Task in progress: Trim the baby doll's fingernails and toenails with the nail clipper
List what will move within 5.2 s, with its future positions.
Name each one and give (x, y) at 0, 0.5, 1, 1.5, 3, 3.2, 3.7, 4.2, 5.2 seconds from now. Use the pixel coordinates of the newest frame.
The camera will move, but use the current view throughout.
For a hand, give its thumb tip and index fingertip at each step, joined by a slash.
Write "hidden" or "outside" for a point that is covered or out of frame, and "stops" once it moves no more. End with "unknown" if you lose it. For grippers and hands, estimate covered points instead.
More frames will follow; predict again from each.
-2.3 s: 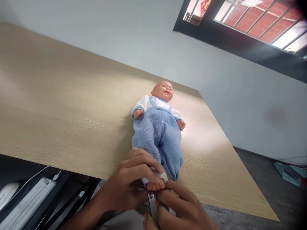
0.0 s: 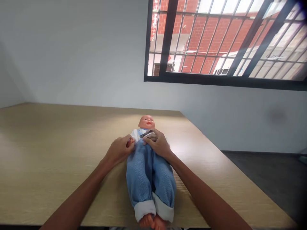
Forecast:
metal nail clipper: (147, 134) (142, 133) (140, 140) (139, 141) (137, 137) (138, 137) (137, 141) (139, 137) (136, 145)
left hand: (133, 144)/(132, 146) (134, 139)/(136, 139) (135, 139)/(136, 138) (137, 140)/(136, 136) (136, 140)/(134, 136) (137, 140)/(135, 135) (136, 139)/(135, 136) (135, 139)/(133, 135) (135, 140)/(131, 139)
right hand: (143, 138)/(146, 136) (138, 138)/(142, 136) (136, 145)/(138, 140) (136, 144)/(137, 141) (134, 142)/(136, 138) (134, 142)/(136, 138) (136, 143)/(138, 144) (135, 143)/(136, 139) (139, 144)/(137, 148)

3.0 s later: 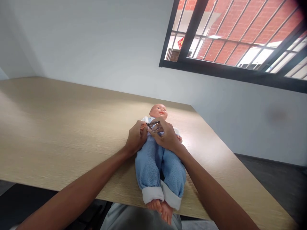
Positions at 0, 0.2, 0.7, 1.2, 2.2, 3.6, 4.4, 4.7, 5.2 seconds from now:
metal nail clipper: (152, 125) (152, 125) (151, 129) (153, 125) (149, 132) stops
right hand: (148, 129)/(151, 125) (148, 129)/(150, 126) (150, 130)/(151, 132) (148, 130)/(150, 127) (152, 132)/(149, 135) (152, 133)/(149, 137) (149, 133)/(148, 129) (149, 134)/(147, 130) (152, 133)/(148, 134)

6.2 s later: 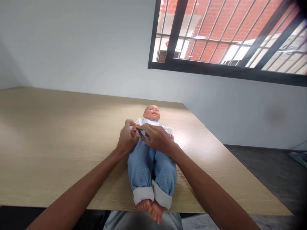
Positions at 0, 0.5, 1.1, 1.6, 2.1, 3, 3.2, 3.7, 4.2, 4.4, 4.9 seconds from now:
metal nail clipper: (141, 132) (185, 128) (186, 131) (178, 139) (180, 139) (182, 137) (178, 140) (174, 139) (174, 140) (176, 139) (183, 136)
left hand: (138, 131)/(136, 125) (142, 134)/(146, 134) (172, 140)/(175, 140) (175, 137)/(177, 134) (175, 137)/(177, 134) (174, 138)/(178, 135) (173, 137)/(179, 134) (171, 137)/(177, 136) (170, 137)/(178, 135) (169, 137)/(178, 135) (174, 135)/(177, 137)
right hand: (143, 133)/(139, 132) (180, 129)/(184, 128) (181, 133)/(184, 132) (170, 143)/(175, 140) (174, 140)/(177, 141) (174, 136)/(182, 140) (171, 140)/(178, 143) (170, 140)/(173, 143) (169, 139)/(173, 141) (169, 139)/(174, 141) (175, 137)/(183, 140)

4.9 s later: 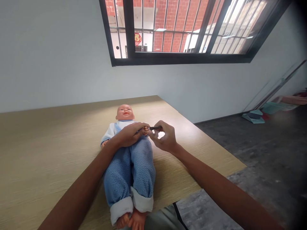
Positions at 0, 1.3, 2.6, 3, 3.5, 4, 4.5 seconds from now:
left hand: (147, 130)/(151, 131) (145, 130)/(149, 131) (145, 130)/(152, 130) (145, 129)/(151, 130) (146, 130)/(147, 134) (145, 133)/(147, 135) (146, 134)/(146, 137)
right hand: (147, 132)/(155, 133) (142, 133)/(151, 134) (142, 134)/(151, 135) (143, 132)/(151, 134) (146, 126)/(154, 129) (143, 139)/(152, 135) (145, 132)/(151, 132)

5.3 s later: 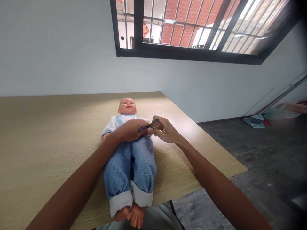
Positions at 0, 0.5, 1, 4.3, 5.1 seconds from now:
metal nail clipper: (152, 125) (161, 122) (171, 129) outside outside
left hand: (148, 129)/(148, 133) (149, 129)/(151, 131) (143, 144)/(152, 139) (135, 224)/(139, 200) (135, 208)/(139, 203)
right hand: (148, 129)/(153, 129) (153, 129)/(160, 125) (164, 137)/(169, 130) outside outside

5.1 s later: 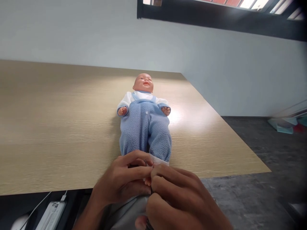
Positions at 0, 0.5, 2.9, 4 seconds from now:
metal nail clipper: (149, 224) (159, 202) (139, 202) (135, 203)
left hand: (152, 183)/(156, 179) (150, 187)/(159, 175) (150, 181)/(160, 175) (148, 179)/(158, 172)
right hand: (136, 203)/(157, 222) (151, 220)/(164, 208) (130, 202)/(147, 216) (119, 203)/(139, 203)

